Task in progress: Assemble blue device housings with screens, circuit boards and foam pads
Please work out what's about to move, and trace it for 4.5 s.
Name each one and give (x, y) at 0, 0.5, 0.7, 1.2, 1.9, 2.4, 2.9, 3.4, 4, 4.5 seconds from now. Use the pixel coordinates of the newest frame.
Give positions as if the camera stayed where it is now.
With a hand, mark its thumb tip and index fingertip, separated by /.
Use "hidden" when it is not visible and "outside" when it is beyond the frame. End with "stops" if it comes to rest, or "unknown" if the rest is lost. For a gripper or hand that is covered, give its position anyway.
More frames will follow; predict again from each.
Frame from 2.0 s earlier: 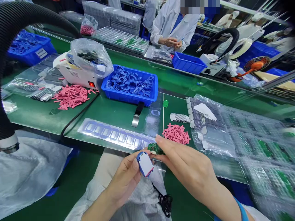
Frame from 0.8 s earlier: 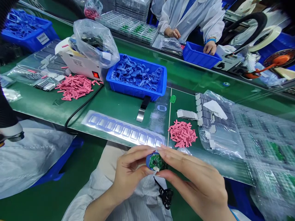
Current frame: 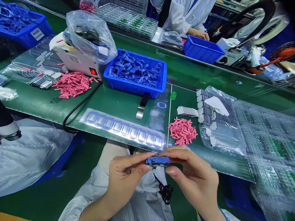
blue device housing with white backing: (158, 160) (157, 166) (157, 162) (165, 154) (177, 146) (187, 77) (214, 64) (214, 64) hidden hidden
green circuit board: (158, 165) (157, 166) (157, 166) (164, 162) (179, 155) (187, 76) (215, 62) (215, 62) hidden hidden
dark glass LCD screen: (140, 113) (140, 113) (140, 113) (140, 113) (140, 113) (140, 113) (140, 113) (137, 112) (138, 113) (155, 161)
left hand: (152, 163)/(153, 153) (150, 168)/(157, 158) (151, 164)/(155, 155) (161, 177)/(161, 150) (161, 167)/(164, 150) (136, 126)/(137, 116) (136, 126)/(139, 124) (136, 126)/(139, 126) (136, 126)/(139, 126) (157, 168)/(164, 164)
right hand: (163, 167)/(162, 154) (161, 165)/(158, 161) (162, 169)/(158, 162) (168, 162)/(164, 154) (171, 171)/(169, 150) (186, 79)/(188, 78) (161, 92)/(163, 96) (136, 114)/(141, 115) (137, 116)/(139, 111) (152, 161)/(152, 161)

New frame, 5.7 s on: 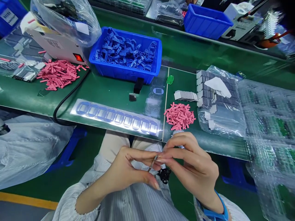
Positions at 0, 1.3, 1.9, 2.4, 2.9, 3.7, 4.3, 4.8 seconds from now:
dark glass LCD screen: (153, 163) (149, 149) (161, 166) (162, 164) (163, 165) (148, 141) (153, 148) (159, 146)
left hand: (164, 189)/(166, 152) (159, 165)/(154, 145) (153, 164)/(173, 170) (166, 173)/(170, 155) (167, 176)/(170, 154) (152, 148)/(150, 134) (151, 152)/(154, 132) (140, 138)/(150, 131)
right hand: (162, 153)/(159, 158) (175, 144)/(174, 137) (158, 174)/(164, 161) (171, 157)/(169, 161) (171, 158)/(169, 161) (183, 139)/(185, 141) (168, 154)/(164, 141) (166, 153)/(162, 139)

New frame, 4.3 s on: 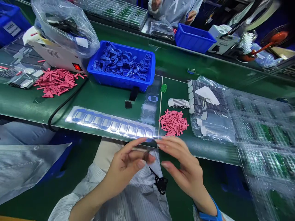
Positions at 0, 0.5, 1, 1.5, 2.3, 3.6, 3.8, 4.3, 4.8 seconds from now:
dark glass LCD screen: (147, 155) (153, 153) (167, 138) (175, 129) (153, 156) (116, 150) (115, 153) (123, 157) (140, 165)
blue device housing frame: hidden hidden hidden (149, 83) (146, 155) (116, 150) (116, 153) (123, 157) (140, 166)
white backlight panel: hidden hidden hidden hidden hidden hidden hidden (171, 99) (149, 148)
left hand: (145, 159)/(149, 139) (135, 145)/(145, 138) (132, 67)/(127, 67) (145, 87)/(146, 89) (148, 168)/(139, 126) (107, 146)/(120, 134) (107, 151)/(121, 137) (114, 153)/(130, 145) (132, 164)/(147, 155)

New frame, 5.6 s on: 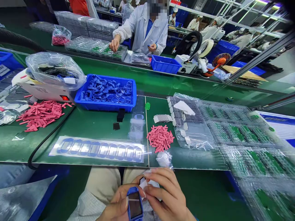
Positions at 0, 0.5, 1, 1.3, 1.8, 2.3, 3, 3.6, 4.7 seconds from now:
dark glass LCD screen: (135, 205) (130, 194) outside outside outside outside outside outside (103, 200)
blue device housing frame: (135, 205) (130, 195) outside outside outside outside outside outside (103, 200)
white backlight panel: (144, 184) (141, 182) (113, 193) (78, 208) outside (33, 187) outside (98, 189) (129, 197)
left hand: (128, 202)/(143, 196) (121, 185)/(134, 185) outside/(99, 215) outside unknown
right hand: (149, 189)/(147, 192) (169, 172)/(164, 165) (117, 191)/(109, 193) (78, 206)/(72, 201) outside (30, 186)/(23, 191) outside (103, 189)/(96, 179) (132, 211)/(128, 193)

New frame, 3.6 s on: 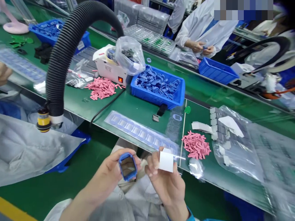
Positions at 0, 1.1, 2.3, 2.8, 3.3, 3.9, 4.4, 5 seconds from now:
dark glass LCD screen: (128, 166) (181, 171) hidden hidden hidden hidden hidden hidden
blue device housing frame: (128, 167) (181, 171) (168, 165) (167, 166) (173, 169) (180, 176) (183, 175) (180, 172)
white backlight panel: (166, 161) (200, 180) (168, 163) (167, 165) (173, 167) (179, 174) (183, 174) (180, 171)
pink foam strip: hidden hidden hidden (195, 155) (193, 174) (186, 183) (187, 185) (189, 177)
left hand: (119, 166)/(133, 154) (179, 179)/(179, 156) (165, 161)/(168, 153) (164, 163)/(167, 156) (169, 164)/(174, 157) (176, 172)/(180, 164) (180, 174)/(182, 162) (178, 174)/(178, 159)
right hand: (173, 163)/(161, 152) (201, 192)/(202, 176) (194, 179)/(190, 165) (193, 154)/(197, 156) (196, 170)/(200, 175) (191, 180)/(190, 181) (192, 192)/(191, 183) (180, 183)/(186, 167)

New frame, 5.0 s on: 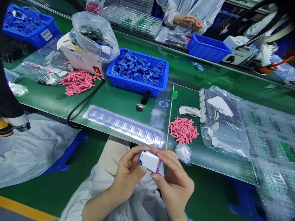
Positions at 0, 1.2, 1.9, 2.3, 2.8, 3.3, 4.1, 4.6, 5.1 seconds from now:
dark glass LCD screen: hidden hidden hidden (154, 166) hidden hidden (167, 143) hidden hidden
blue device housing frame: (149, 161) (147, 164) (155, 156) (154, 164) (146, 204) (148, 205) (164, 142) (162, 133) (163, 103)
left hand: (145, 165)/(149, 149) (145, 169)/(151, 161) (155, 157)/(157, 154) (155, 163)/(161, 161) (142, 205)/(150, 203) (144, 204)/(149, 201) (166, 145)/(168, 136) (164, 135)/(163, 130) (168, 100)/(164, 100)
right hand: (151, 172)/(157, 156) (145, 181)/(154, 154) (170, 165)/(167, 168) (171, 162)/(169, 163) (166, 133)/(172, 123) (158, 129)/(161, 122) (166, 148)/(163, 138) (194, 97)/(192, 90) (178, 70)/(176, 70)

